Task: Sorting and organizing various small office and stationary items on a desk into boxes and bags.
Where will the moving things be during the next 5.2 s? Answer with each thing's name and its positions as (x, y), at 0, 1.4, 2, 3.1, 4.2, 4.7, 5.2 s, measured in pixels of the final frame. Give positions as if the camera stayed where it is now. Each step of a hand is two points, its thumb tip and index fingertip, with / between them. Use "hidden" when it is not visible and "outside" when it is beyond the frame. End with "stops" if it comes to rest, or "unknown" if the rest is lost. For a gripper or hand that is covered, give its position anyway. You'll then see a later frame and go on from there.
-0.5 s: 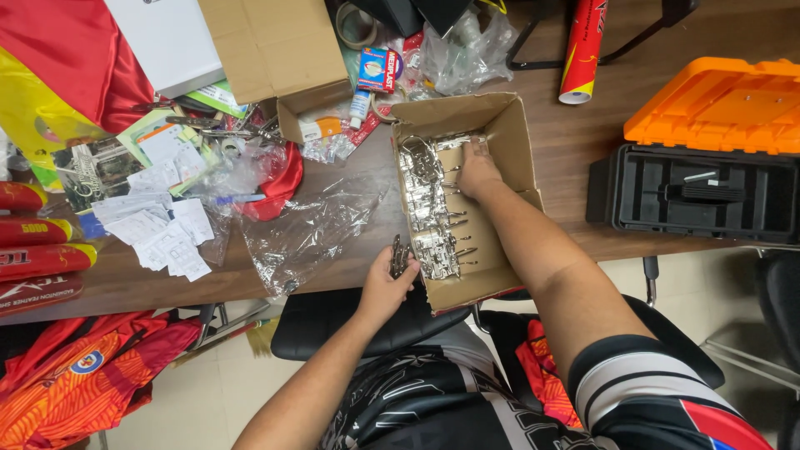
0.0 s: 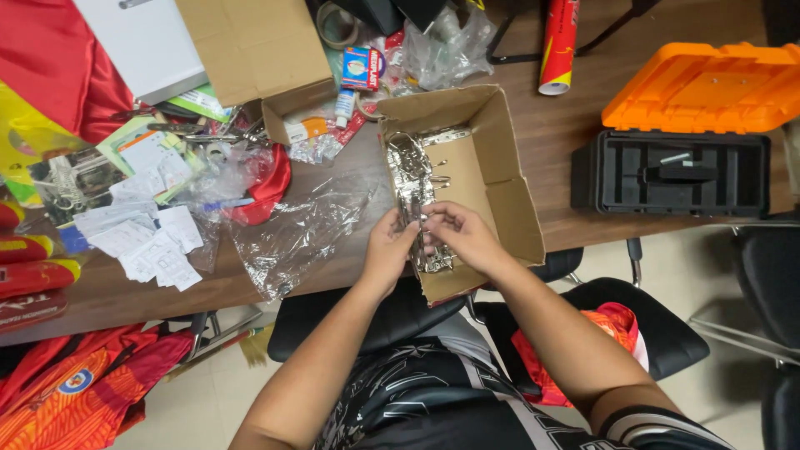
bunch of metal binder clips: (411, 231) (373, 266) (381, 265) (388, 264) (376, 257) (368, 274) (377, 274)
silver metal clip: (421, 228) (436, 161) (440, 159) (438, 156) hidden hidden hidden
left hand: (415, 224)/(418, 210) (388, 262)/(385, 251) (396, 260)/(393, 250) (397, 261)/(394, 249) (380, 253)/(384, 240) (371, 271)/(375, 257) (379, 270)/(384, 257)
right hand: (431, 225)/(424, 212) (452, 161)/(441, 160) (450, 181)/(436, 153) (452, 191)/(442, 143) (452, 165)/(447, 162) (452, 164)/(450, 159) (436, 192)/(433, 161)

